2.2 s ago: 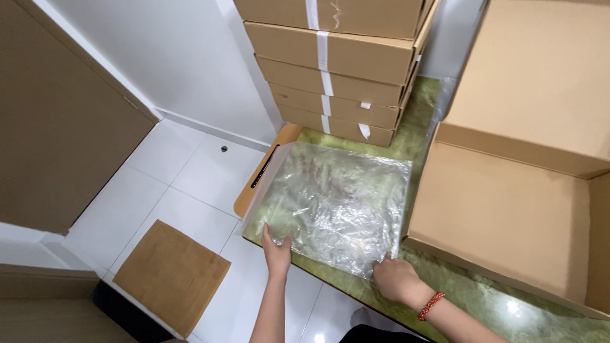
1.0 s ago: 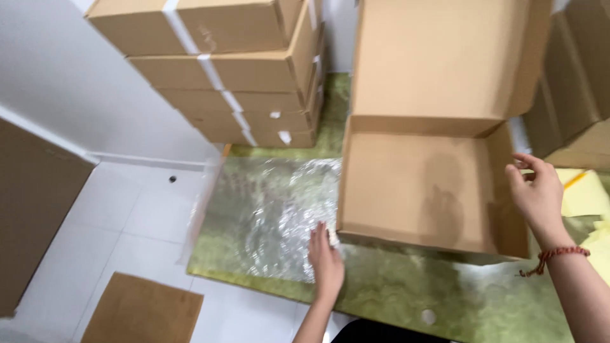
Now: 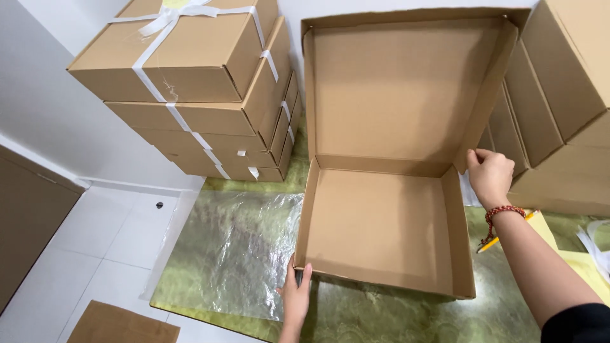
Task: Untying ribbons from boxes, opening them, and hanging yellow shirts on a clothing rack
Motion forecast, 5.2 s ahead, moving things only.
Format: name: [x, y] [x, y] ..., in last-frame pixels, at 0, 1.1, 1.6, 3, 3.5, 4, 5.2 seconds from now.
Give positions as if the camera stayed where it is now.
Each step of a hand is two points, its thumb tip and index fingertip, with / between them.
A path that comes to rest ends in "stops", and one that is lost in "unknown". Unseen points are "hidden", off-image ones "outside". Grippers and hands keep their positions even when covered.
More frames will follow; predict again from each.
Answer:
brown cardboard box: [383, 200] [384, 226] [382, 215] [410, 183] [412, 177] [403, 186] outside
left hand: [308, 265]/[295, 253] [284, 249]/[288, 240] [282, 237]/[286, 221] [276, 182]/[278, 181] [286, 180]/[288, 166] [272, 173]/[290, 159] outside/[601, 124]
right hand: [473, 152]/[476, 173] [477, 324]/[464, 294] [486, 311]/[473, 275] [560, 187]/[529, 175] [541, 201]/[524, 181] [507, 221]/[511, 189] outside

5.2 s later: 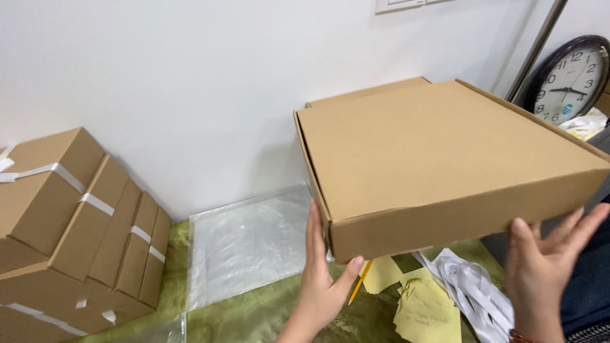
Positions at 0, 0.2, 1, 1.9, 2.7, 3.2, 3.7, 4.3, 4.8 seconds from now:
clear plastic bag: [152, 333] [152, 333] [152, 333] outside outside [180, 337] [263, 258] [250, 245] [237, 253]
brown cardboard box: [443, 167] [441, 133] [240, 172] stops
left hand: [359, 256]/[312, 207] [376, 226]/[346, 186] [294, 311]/[294, 289] outside outside/[216, 340] [279, 321]/[258, 291] outside/[258, 339] [234, 317]/[222, 297] outside
right hand: [515, 224]/[591, 204] [434, 207]/[489, 168] [369, 197]/[401, 181] [329, 269]/[336, 256] outside [278, 342]/[273, 328] [317, 264]/[315, 264] [288, 284]/[285, 288] [249, 300]/[244, 304]

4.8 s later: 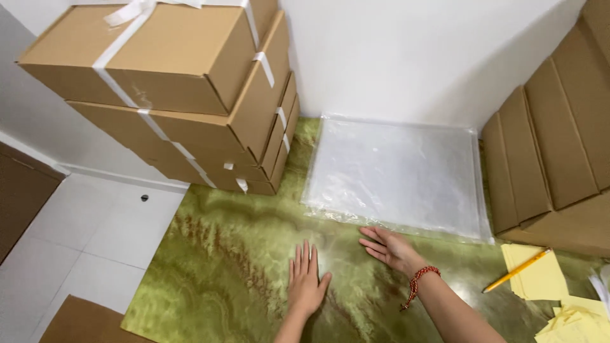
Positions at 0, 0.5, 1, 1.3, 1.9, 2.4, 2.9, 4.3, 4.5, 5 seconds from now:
brown cardboard box: [143, 52] [143, 52] [143, 52] [136, 30] [124, 38] [69, 194] [201, 309] [262, 290] stops
yellow sticky note: outside outside outside outside outside [41, 127] [168, 276] [252, 239] [252, 239] [206, 248]
white ribbon: [143, 10] [143, 10] [143, 10] [143, 10] outside [26, 165] [176, 299] [256, 270] stops
left hand: [330, 269]/[313, 242] [284, 280]/[276, 255] [198, 259]/[209, 239] [158, 263]/[171, 243] [91, 286]/[105, 260] outside outside [233, 258]/[213, 250] [235, 257]/[217, 252] [191, 266]/[189, 270]
right hand: [374, 227]/[365, 226] [311, 197]/[305, 193] [217, 94]/[222, 111] [195, 78]/[219, 103] [179, 59]/[211, 68] [198, 214]/[202, 211] [297, 305]/[300, 306] [293, 290]/[295, 275] stops

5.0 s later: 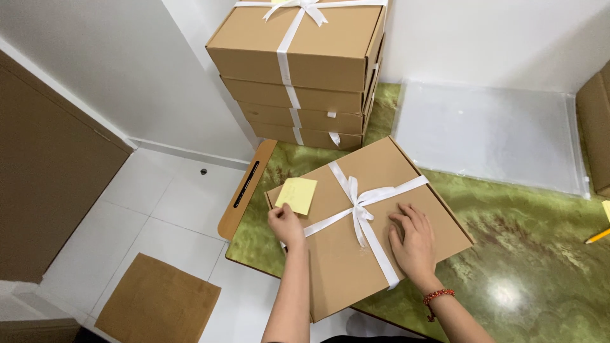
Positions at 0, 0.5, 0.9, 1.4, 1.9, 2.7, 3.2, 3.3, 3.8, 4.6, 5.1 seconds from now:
yellow sticky note: [296, 195] [465, 209] outside outside stops
white ribbon: [357, 206] [357, 206] [357, 206] [357, 206] [357, 206] [356, 210] [357, 209] [359, 210] [381, 200] [351, 168] [353, 199]
left hand: [292, 204]/[289, 208] [448, 207]/[446, 202] [555, 256]/[533, 231] [416, 189]/[412, 180] [341, 238]/[340, 236] [282, 222]/[283, 226] [329, 197]/[329, 191] [345, 191]/[345, 188] [363, 186]/[364, 182] [313, 138]/[316, 118] [335, 219]/[341, 209]
right hand: [392, 227]/[391, 217] [477, 230]/[473, 224] outside [568, 272]/[555, 273] [391, 201]/[388, 188] [441, 166]/[442, 168] [367, 232]/[366, 227] [357, 243]/[356, 243] [565, 259]/[566, 249] [448, 247]/[435, 256] [432, 232]/[431, 237]

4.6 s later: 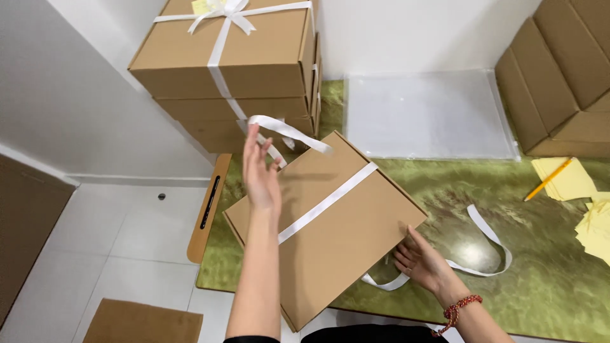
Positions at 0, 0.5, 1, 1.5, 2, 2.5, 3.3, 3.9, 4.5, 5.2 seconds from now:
brown cardboard box: [324, 227] [330, 221] [413, 236] [450, 247] [458, 158] [413, 155] [401, 173] stops
white ribbon: [305, 171] [314, 201] [354, 178] [322, 231] [320, 232] [300, 246] [300, 271] outside outside outside
left hand: [260, 148]/[261, 127] [300, 225]/[305, 213] [363, 198]/[356, 177] [318, 193]/[298, 182] [303, 262]/[283, 238] [274, 268]/[249, 258] [282, 334]/[252, 341] outside outside outside
right hand: [410, 229]/[401, 239] [393, 218]/[394, 222] [501, 181]/[493, 194] [557, 200]/[539, 203] [561, 175]/[550, 183] [476, 187]/[461, 193] outside outside [356, 232]/[350, 231] [318, 318]/[330, 330]

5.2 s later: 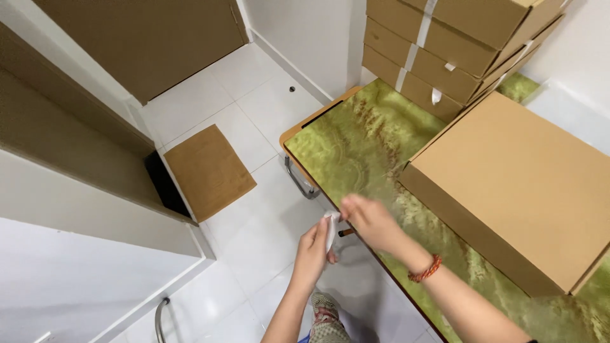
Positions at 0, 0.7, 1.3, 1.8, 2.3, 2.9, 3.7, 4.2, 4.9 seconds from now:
brown cardboard box: [519, 189] [519, 189] [519, 189] [521, 178] [544, 167] [561, 171] [541, 197] [488, 169] [488, 169]
white ribbon: [331, 229] [331, 208] [329, 161] [379, 186] [368, 171] [404, 147] [383, 143] [323, 116] [292, 135]
left hand: [323, 221]/[336, 225] [326, 199]/[337, 204] [338, 161]/[337, 162] [393, 204]/[384, 181] [370, 177]/[370, 170] [413, 154]/[413, 146] [410, 87]/[415, 95] [313, 79]/[323, 85] [293, 90]/[303, 110]
right hand: [349, 205]/[349, 221] [415, 207]/[402, 206] [385, 166]/[377, 168] [393, 175]/[399, 166] [432, 190]/[440, 190] [452, 200]/[466, 210] [428, 237]/[435, 250] [437, 194]/[445, 201] [319, 121]/[315, 109]

